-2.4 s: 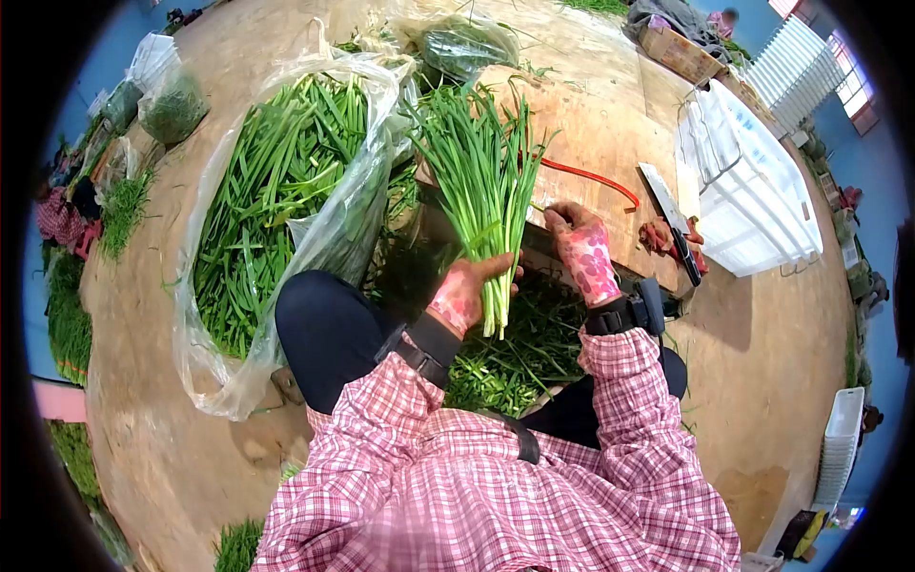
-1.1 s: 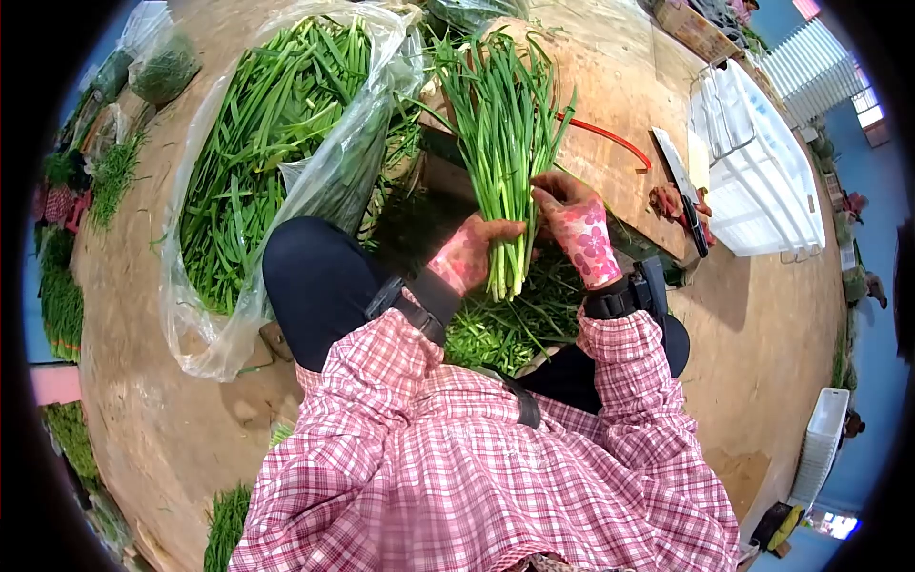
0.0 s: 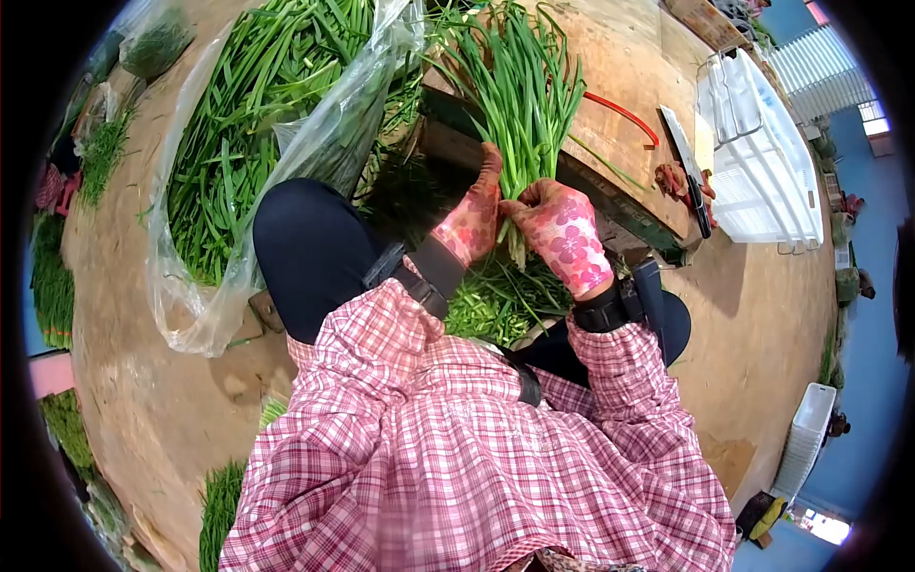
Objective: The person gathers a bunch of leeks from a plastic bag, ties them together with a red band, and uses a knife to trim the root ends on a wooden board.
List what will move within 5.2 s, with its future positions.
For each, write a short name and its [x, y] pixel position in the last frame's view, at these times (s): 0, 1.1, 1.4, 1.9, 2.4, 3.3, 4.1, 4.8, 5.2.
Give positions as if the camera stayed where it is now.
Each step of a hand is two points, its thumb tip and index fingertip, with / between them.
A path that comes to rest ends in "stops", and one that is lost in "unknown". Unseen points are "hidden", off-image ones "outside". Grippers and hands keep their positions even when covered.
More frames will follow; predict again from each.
bunch of green leeks: [520, 122] [515, 112] [516, 120] [523, 131] [516, 113] [526, 121] [601, 28] outside [483, 22]
left hand: [492, 142]/[530, 158] [512, 179]/[535, 173] [531, 185]/[546, 182] [520, 169]/[546, 174] [531, 184]/[539, 184] [539, 170]/[553, 172] [584, 92]/[587, 44] [577, 48]/[574, 44] [554, 70]/[555, 57]
right hand: [513, 203]/[527, 203] [536, 139]/[529, 142] [631, 231]/[609, 238] [563, 140]/[555, 144] [595, 347]/[584, 340] [599, 163]/[604, 159] [607, 70]/[604, 66] [592, 113]/[579, 113] [603, 150]/[601, 141]

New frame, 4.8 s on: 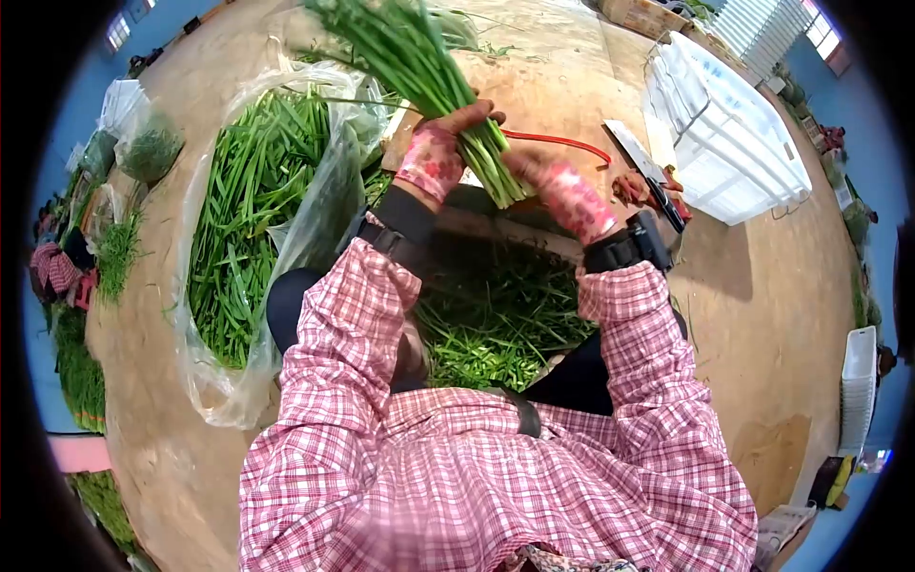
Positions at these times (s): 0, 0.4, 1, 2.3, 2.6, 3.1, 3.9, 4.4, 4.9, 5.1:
bunch of green leeks: [426, 79] [397, 112] [471, 104] [523, 98] [525, 99] [516, 90] [467, 81] [662, 82] [693, 26] [645, 16]
red band: [555, 139] [555, 139] [555, 139] [555, 139] [555, 139] [555, 139] [555, 139] [555, 139] [539, 136] [536, 138]
reddish-brown rag: [639, 192] [639, 192] [663, 174] [656, 173] [646, 186] [640, 181] [630, 175] stops
left hand: [481, 107]/[481, 102] [466, 134]/[468, 120] [544, 121]/[538, 116] [594, 110]/[588, 112] [583, 103]/[583, 111] [574, 89]/[578, 91] [539, 86]/[538, 86] [566, 107]/[561, 103] [495, 135]/[496, 134] [492, 134]/[491, 134]
right hand: [508, 159]/[506, 161] [526, 188]/[526, 181] [658, 179]/[656, 172] [650, 170]/[649, 160] [635, 185]/[628, 177] [641, 179]/[633, 172] [614, 180]/[641, 131] [664, 127]/[646, 125] [701, 21]/[688, 20] [629, 13]/[618, 16]

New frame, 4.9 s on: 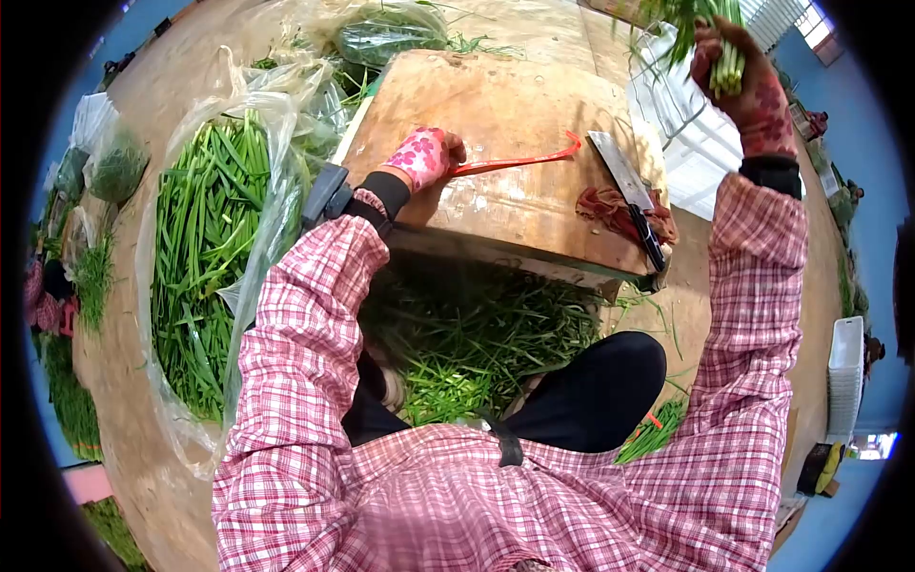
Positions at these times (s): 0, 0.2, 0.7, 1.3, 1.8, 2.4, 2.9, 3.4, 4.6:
bunch of green leeks: [708, 31] [647, 14] [467, 123] [475, 140] [470, 123] stops
black-handled knife: [631, 193] [631, 193] [631, 193] [631, 193] [631, 193] [637, 190] [626, 161] stops
reddish-brown rag: [618, 213] [618, 213] [618, 213] [618, 213] [618, 213] [629, 218] [646, 262] [561, 183] [616, 216]
left hand: [456, 161]/[458, 158] [452, 160]/[452, 158] [422, 160]/[431, 158] [460, 161]/[455, 146] [442, 130]/[455, 122] [606, 208]/[609, 193] [636, 262]/[634, 245] [491, 164]/[502, 150] [491, 170]/[501, 153]
right hand: [724, 31]/[706, 26] [628, 12]/[613, 14] [450, 176]/[452, 184] [497, 191]/[502, 194] [548, 181]/[545, 180] [651, 237]/[657, 218] [654, 240]/[650, 206] [559, 173]/[562, 163] [629, 212]/[618, 190]

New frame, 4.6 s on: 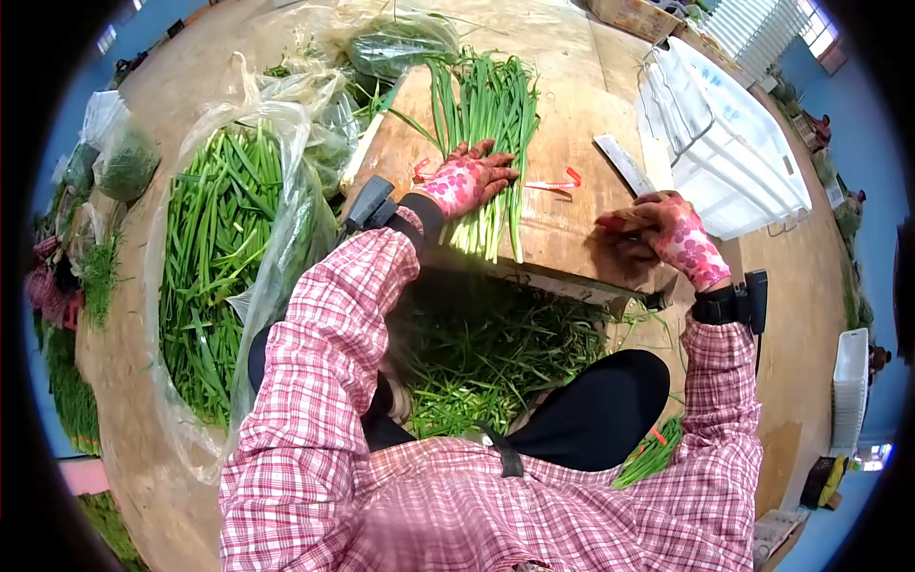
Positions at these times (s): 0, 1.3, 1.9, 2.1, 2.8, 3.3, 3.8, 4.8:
thick bunch of green leeks: hidden [212, 248] [196, 253] [196, 268] [184, 309] [162, 402] [175, 339] [235, 232]
left hand: [503, 187]/[513, 171] [187, 206]/[184, 190] [169, 202]/[164, 192] [184, 214]/[174, 190] [163, 198]/[165, 194] [112, 213]/[119, 208] [154, 253]/[133, 199] [218, 168]/[205, 162]
right hand: [639, 232]/[628, 210] [217, 193]/[225, 181] [189, 205]/[198, 196] [190, 213]/[198, 204] [166, 246]/[167, 244] [108, 397]/[111, 406] [128, 206]/[135, 211] [226, 165]/[228, 167]

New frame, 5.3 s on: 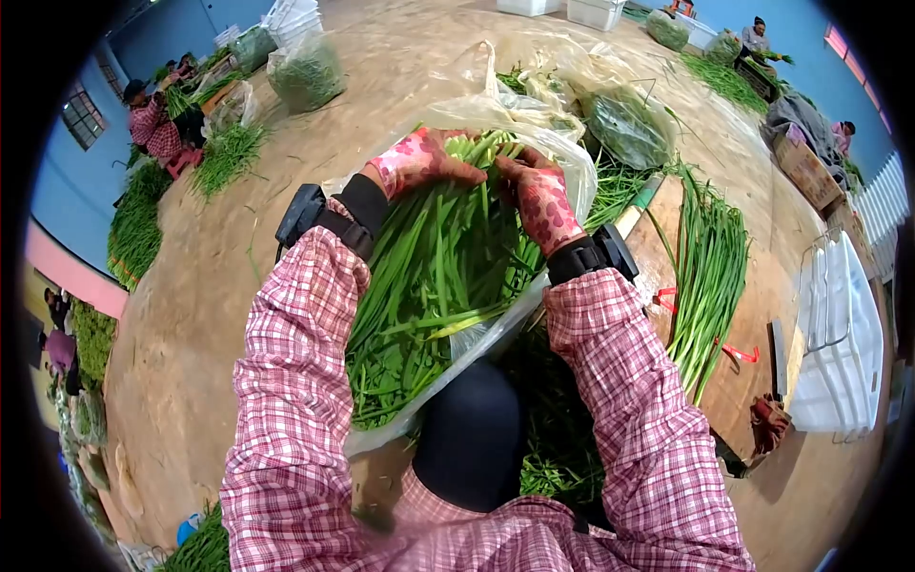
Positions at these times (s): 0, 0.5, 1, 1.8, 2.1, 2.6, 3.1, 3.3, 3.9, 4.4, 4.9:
thick bunch of green leeks: [440, 243] [437, 238] [433, 247] [381, 292] [384, 302] [428, 269] [416, 258] [415, 250] [373, 246] [388, 260] [434, 248]
left hand: [482, 173]/[476, 147] [476, 154]/[470, 127] [478, 177]/[478, 126] [326, 161]/[366, 118] [406, 252]/[366, 166] [408, 216]/[395, 202] [453, 189]/[404, 133] [453, 173]/[439, 148] [391, 154]/[384, 138] [346, 141]/[405, 130] [390, 271]/[405, 242]
right hand: [499, 158]/[496, 155] [498, 160]/[496, 154] [483, 154]/[478, 138] [361, 214]/[385, 171] [373, 200]/[386, 173] [421, 180]/[419, 168] [468, 132]/[435, 128] [488, 131]/[469, 126] [411, 181]/[457, 120] [392, 185]/[398, 166] [606, 31]/[555, 29]

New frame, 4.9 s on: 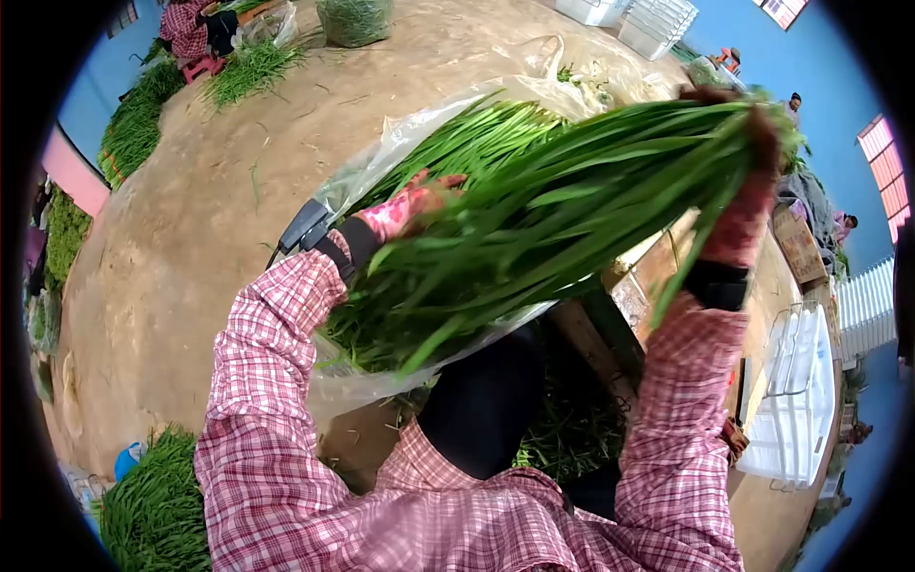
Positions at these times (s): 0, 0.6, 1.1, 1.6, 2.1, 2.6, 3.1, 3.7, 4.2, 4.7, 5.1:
thick bunch of green leeks: [572, 200] [834, 242] [671, 442] [708, 398] [791, 321] [747, 267] [653, 286] [612, 374] [616, 392] [630, 407] [620, 385]
left hand: [441, 216]/[462, 193] [488, 211]/[561, 247] [637, 428]/[667, 433] [694, 430]/[703, 417] [771, 358]/[791, 311] [736, 292]/[737, 267] [680, 290]/[680, 235] [620, 355]/[633, 300] [623, 388]/[642, 325] [636, 405]/[659, 346] [627, 367]/[644, 315]

